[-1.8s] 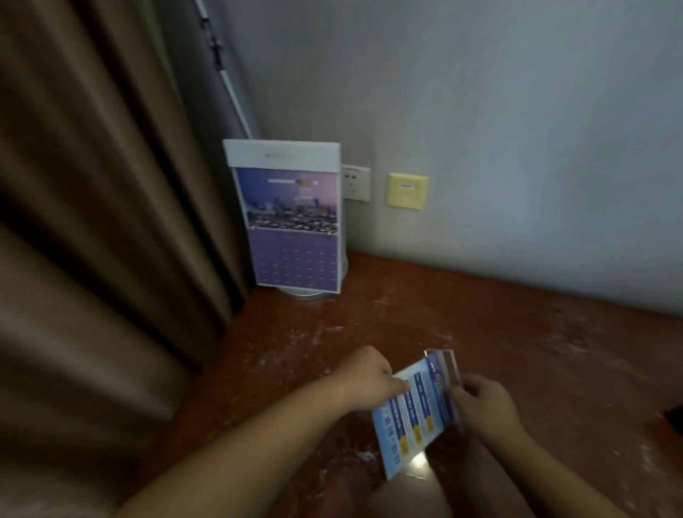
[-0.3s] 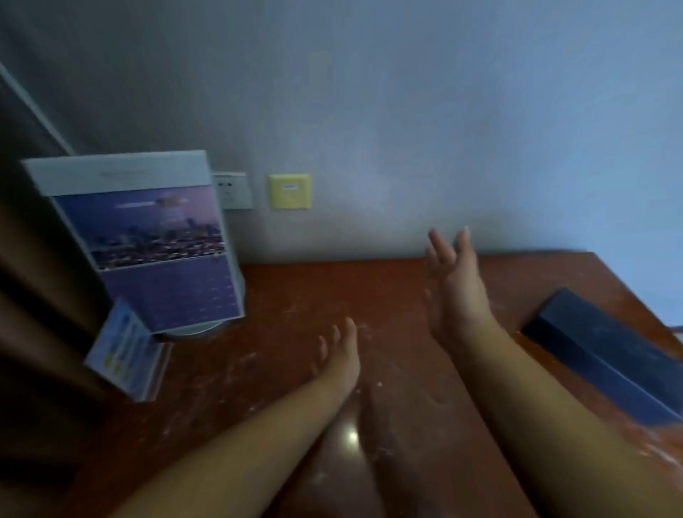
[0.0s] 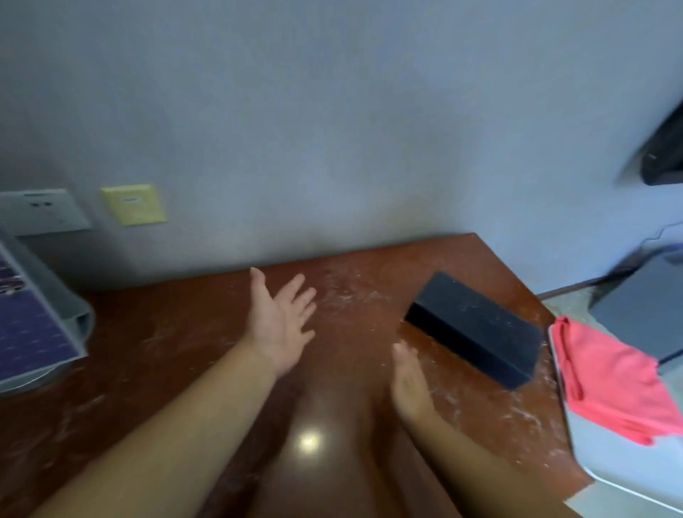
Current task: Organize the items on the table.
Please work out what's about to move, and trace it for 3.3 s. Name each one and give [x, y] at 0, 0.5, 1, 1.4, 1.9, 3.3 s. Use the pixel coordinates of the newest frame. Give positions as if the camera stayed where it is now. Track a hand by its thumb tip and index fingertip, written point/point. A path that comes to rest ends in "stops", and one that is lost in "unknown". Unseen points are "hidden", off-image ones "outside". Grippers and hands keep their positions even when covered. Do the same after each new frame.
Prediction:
dark navy tissue box: [474, 329] [474, 329] [462, 300] [364, 303] [283, 303] [205, 324]
left hand: [264, 268]/[311, 277] [435, 270]/[424, 292] [420, 258]/[430, 251] [348, 293]/[335, 284] [231, 304]/[264, 276] [119, 347]/[165, 294]
right hand: [395, 345]/[402, 333] [569, 349]/[527, 354] [510, 341]/[478, 348] [434, 317]/[404, 341] [345, 304]/[342, 265] [320, 281]/[336, 262]

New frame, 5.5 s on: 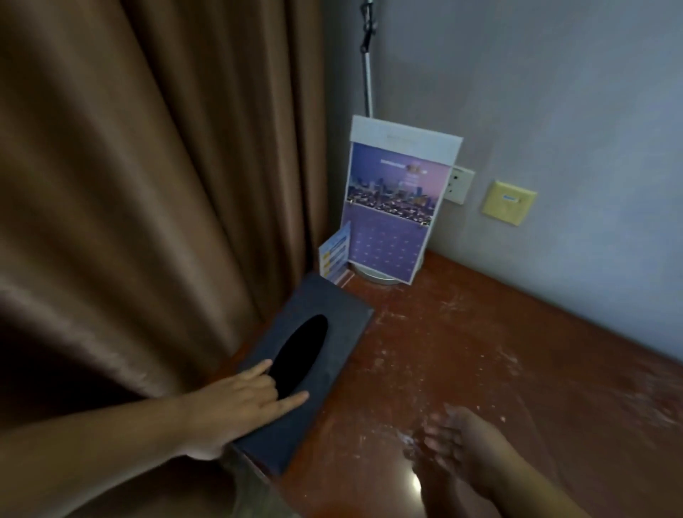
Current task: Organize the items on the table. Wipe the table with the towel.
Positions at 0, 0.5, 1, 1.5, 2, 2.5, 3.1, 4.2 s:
dark navy tissue box: [297, 368] [283, 344] [271, 323] hidden hidden hidden hidden hidden
right hand: [442, 407]/[426, 422] [426, 375]/[409, 387] [447, 365]/[419, 377] outside outside outside outside outside

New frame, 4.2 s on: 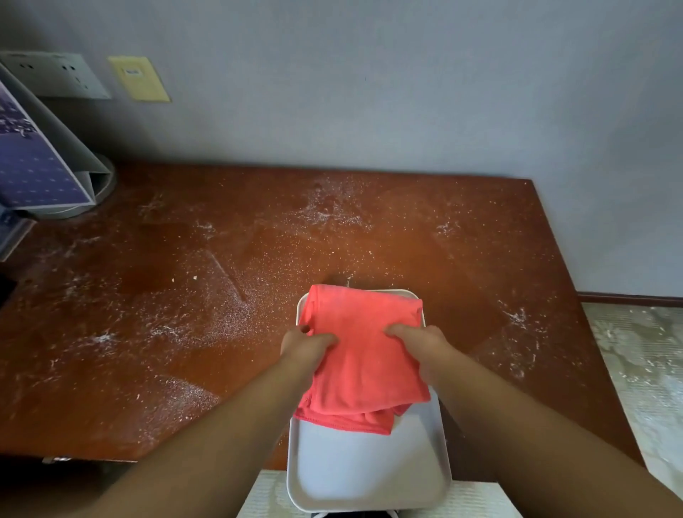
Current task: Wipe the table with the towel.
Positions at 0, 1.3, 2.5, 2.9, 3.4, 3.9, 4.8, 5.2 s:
coral red towel: [361, 358] [629, 367] [561, 434] [546, 366] [528, 318] [510, 249] [492, 181] [550, 120]
left hand: [335, 339]/[322, 327] [629, 403]/[636, 377] [602, 455]/[539, 424] [595, 382]/[532, 334] [569, 323]/[517, 291] [542, 245]/[502, 228] [505, 170]/[486, 155] [539, 130]/[544, 98]
right hand: [383, 329]/[396, 334] outside [590, 504]/[573, 433] [573, 418]/[556, 358] [552, 353]/[537, 309] [526, 273]/[520, 240] [495, 183]/[502, 160] [580, 142]/[587, 101]

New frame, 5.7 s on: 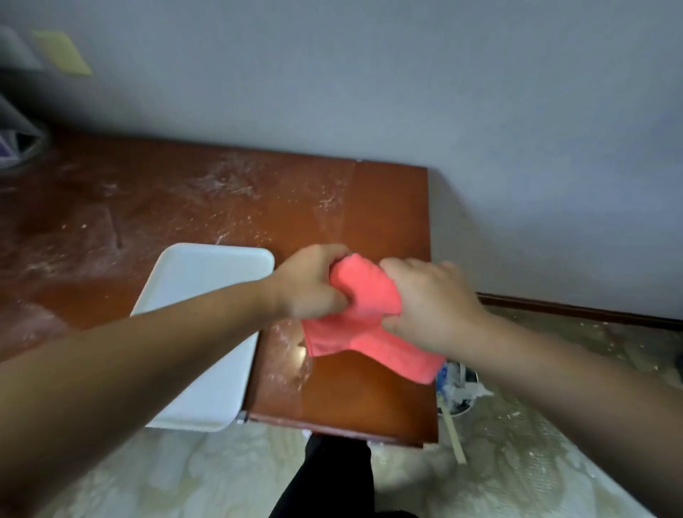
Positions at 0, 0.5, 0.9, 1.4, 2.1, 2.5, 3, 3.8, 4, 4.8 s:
coral red towel: [366, 315] [310, 399] [305, 379] [333, 297] [356, 210] [362, 180] [400, 176] [357, 184] [354, 190] [330, 291]
left hand: [338, 303]/[351, 278] [294, 415]/[296, 363] [309, 349]/[297, 339] [337, 270]/[330, 251] [359, 181]/[350, 172] [359, 153]/[345, 153] [393, 150]/[384, 165] [352, 166]/[340, 172] [348, 174]/[344, 161] [323, 279]/[326, 255]
right hand: [378, 309]/[382, 273] [291, 459]/[304, 383] [299, 374]/[305, 333] [328, 288]/[335, 261] [350, 198]/[353, 177] [359, 165]/[367, 150] [395, 154]/[405, 154] [350, 192]/[358, 173] [349, 206]/[350, 181] [321, 317]/[327, 278]

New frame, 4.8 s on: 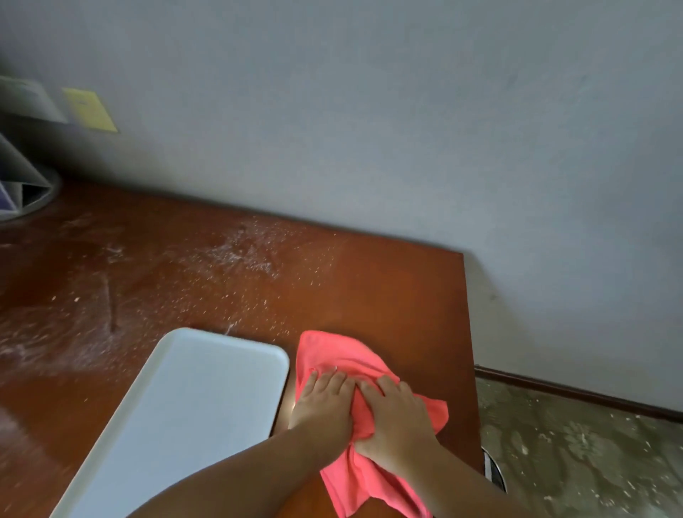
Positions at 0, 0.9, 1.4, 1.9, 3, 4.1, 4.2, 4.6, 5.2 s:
coral red towel: [357, 417] outside outside outside outside [362, 339] [362, 325] [366, 286] [378, 243]
left hand: [349, 400]/[353, 363] outside outside outside outside [366, 333]/[351, 332] [366, 321]/[351, 321] [369, 280]/[356, 283] [379, 222]/[362, 231]
right hand: [347, 460]/[354, 396] outside outside outside outside [363, 363]/[370, 332] [363, 348]/[370, 319] [364, 305]/[370, 281] [371, 244]/[376, 220]

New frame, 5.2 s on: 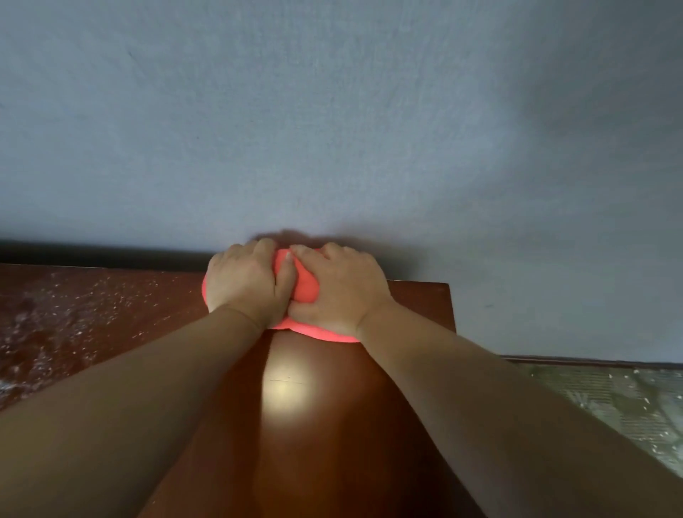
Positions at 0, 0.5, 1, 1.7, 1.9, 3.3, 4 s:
coral red towel: [298, 290] [402, 291] [388, 298] [290, 301] [278, 341] outside outside
left hand: [291, 256]/[270, 266] [399, 251]/[371, 255] [392, 287]/[360, 274] [282, 292]/[257, 274] [270, 375]/[244, 324] unknown
right hand: [282, 301]/[290, 244] [393, 310]/[389, 252] [363, 344]/[377, 285] [274, 339]/[285, 277] [264, 456]/[276, 368] unknown

